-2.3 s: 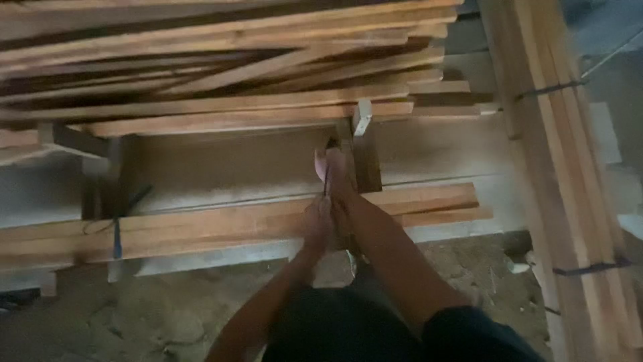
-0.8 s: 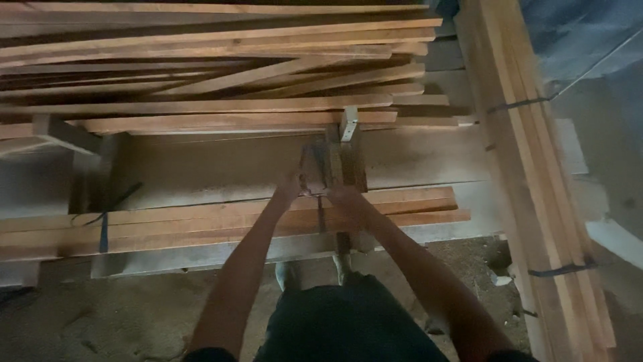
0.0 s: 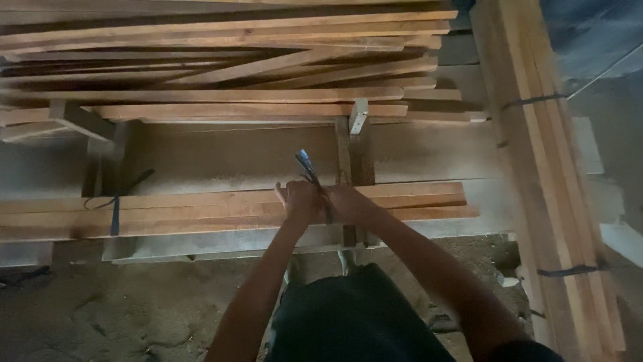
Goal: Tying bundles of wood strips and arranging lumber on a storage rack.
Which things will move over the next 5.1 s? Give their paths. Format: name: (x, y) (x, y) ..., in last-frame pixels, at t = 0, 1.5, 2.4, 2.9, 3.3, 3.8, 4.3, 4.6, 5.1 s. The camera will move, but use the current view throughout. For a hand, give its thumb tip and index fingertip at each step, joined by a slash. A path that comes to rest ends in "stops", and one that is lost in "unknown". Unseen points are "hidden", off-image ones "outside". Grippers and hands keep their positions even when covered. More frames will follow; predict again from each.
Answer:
left hand: (315, 188)/(311, 193) (334, 192)/(332, 182) (320, 182)/(321, 186) (319, 186)/(317, 186) (318, 191)/(301, 186) (316, 189)/(307, 186) (330, 200)/(321, 189) (326, 195)/(321, 192) (323, 195)/(315, 197)
right hand: (318, 209)/(336, 217) (318, 165)/(326, 179) (326, 195)/(325, 187) (328, 198)/(324, 187) (322, 192)/(323, 187) (323, 189)/(327, 184) (324, 188)/(329, 189) (327, 187)/(329, 182) (325, 185)/(332, 180)

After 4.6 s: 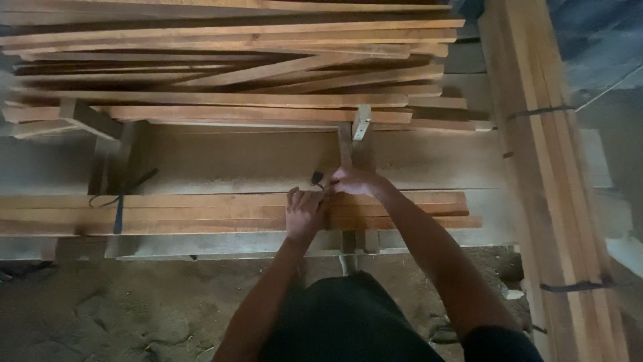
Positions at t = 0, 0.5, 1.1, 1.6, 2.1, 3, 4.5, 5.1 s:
bundle of wood strips: (221, 213) (221, 213) (221, 213) (221, 213) (221, 213) (232, 208) (214, 214) (197, 208)
black plastic tie strap: (327, 196) (327, 197) (324, 197) (325, 201) (323, 201) hidden (346, 207) (336, 203)
left hand: (328, 198)/(323, 195) (325, 199)/(317, 200) (324, 201)/(321, 202) (321, 203)/(318, 205) (316, 203)/(312, 207) (258, 183)/(253, 190) (158, 217)/(168, 192) (160, 217)/(163, 195)
right hand: (329, 191)/(331, 186) (327, 189)/(334, 184) (327, 179)/(333, 180) (319, 168)/(334, 176) (323, 163)/(335, 172) (304, 172)/(317, 186) (306, 221)/(306, 190) (307, 222)/(304, 190)

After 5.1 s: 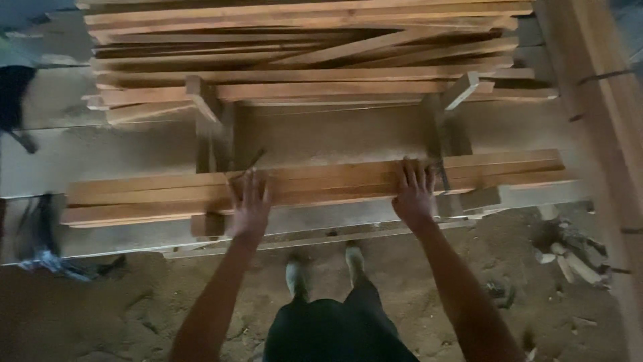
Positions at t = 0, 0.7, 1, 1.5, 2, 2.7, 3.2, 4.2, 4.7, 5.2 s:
bundle of wood strips: (327, 183) (333, 167) (331, 163) (332, 162) (329, 165) (327, 162) (326, 161) (336, 163) (330, 163) (328, 158)
black plastic tie strap: (443, 175) (448, 155) (444, 151) (445, 150) (447, 153) (442, 147) (445, 146) (449, 150) (442, 153) (440, 146)
left hand: (261, 202)/(270, 178) (254, 190)/(251, 160) (255, 180)/(252, 153) (255, 180)/(252, 156) (258, 180)/(253, 153) (255, 173)/(251, 151) (257, 172)/(252, 147) (261, 182)/(258, 150) (332, 180)/(322, 145) (349, 175)/(337, 145)
right hand: (399, 200)/(399, 168) (393, 180)/(391, 147) (384, 172)/(390, 144) (385, 174)/(391, 145) (386, 175)/(393, 146) (383, 172)/(388, 143) (383, 171)/(389, 138) (385, 176)/(396, 146) (382, 177)/(391, 148) (385, 171)/(388, 141)

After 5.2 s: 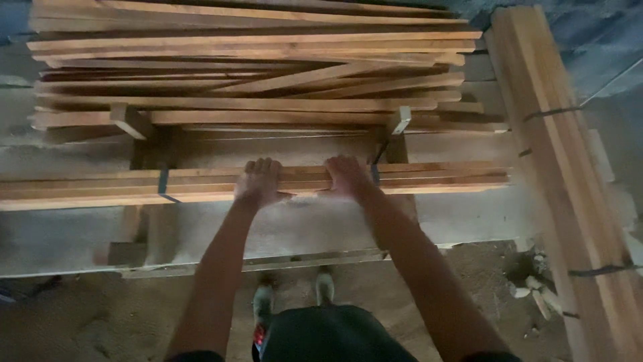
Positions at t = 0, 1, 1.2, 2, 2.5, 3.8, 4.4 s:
left hand: (288, 199)/(276, 170) (287, 197)/(274, 168) (299, 196)/(282, 167) (368, 190)/(362, 164) (370, 192)/(361, 166) (279, 197)/(269, 163) (256, 201)/(245, 171)
right hand: (324, 196)/(328, 167) (387, 192)/(397, 171) (388, 191)/(395, 170) (454, 189)/(450, 158) (452, 188)/(464, 159) (344, 197)/(349, 160) (346, 197)/(354, 169)

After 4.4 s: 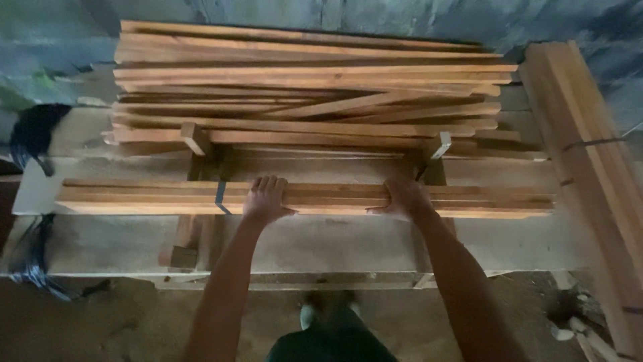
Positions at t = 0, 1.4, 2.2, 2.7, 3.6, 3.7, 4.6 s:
black plastic tie strap: hidden (409, 193) (404, 199) (391, 200) (385, 191) (384, 192) (391, 195)
left hand: (291, 214)/(283, 185) (284, 210)/(283, 180) (195, 206)/(188, 192) (199, 219)/(189, 187) (115, 180)/(107, 177) (111, 179)/(106, 176) (101, 194)/(114, 190)
right hand: (378, 216)/(387, 188) (310, 213)/(322, 187) (271, 219)/(289, 192) (274, 215)/(291, 196) (209, 210)/(227, 181) (209, 211)/(228, 181) (184, 208)/(205, 179)

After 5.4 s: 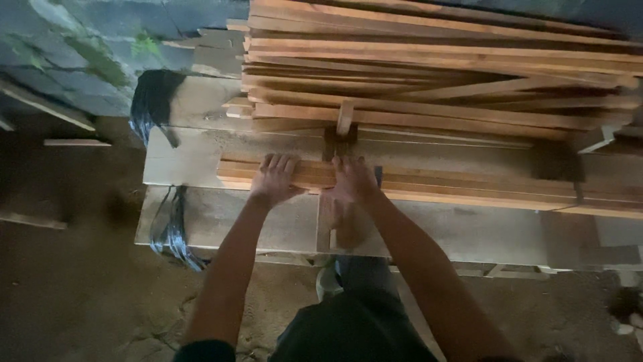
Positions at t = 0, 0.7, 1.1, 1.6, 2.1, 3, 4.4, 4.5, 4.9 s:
bundle of wood strips: (464, 189) (471, 188) (468, 186) (452, 189) (440, 186) (445, 201) (448, 184) (450, 178) (454, 183)
black plastic tie strap: (579, 192) (587, 190) (591, 190) (579, 194) hidden hidden (565, 196) (568, 188) (571, 190)
left hand: (302, 193)/(297, 157) (307, 191)/(299, 157) (320, 190)/(309, 157) (409, 200)/(401, 169) (418, 200)/(404, 165) (419, 212)/(402, 185) (441, 187)/(443, 170) (421, 179)/(426, 159) (402, 205)/(413, 167)
right hand: (330, 190)/(337, 156) (331, 191)/(338, 158) (369, 191)/(365, 156) (469, 205)/(471, 169) (510, 216)/(523, 185) (513, 223)/(523, 197) (484, 190)/(492, 163) (506, 187)/(517, 159) (512, 204)/(530, 175)

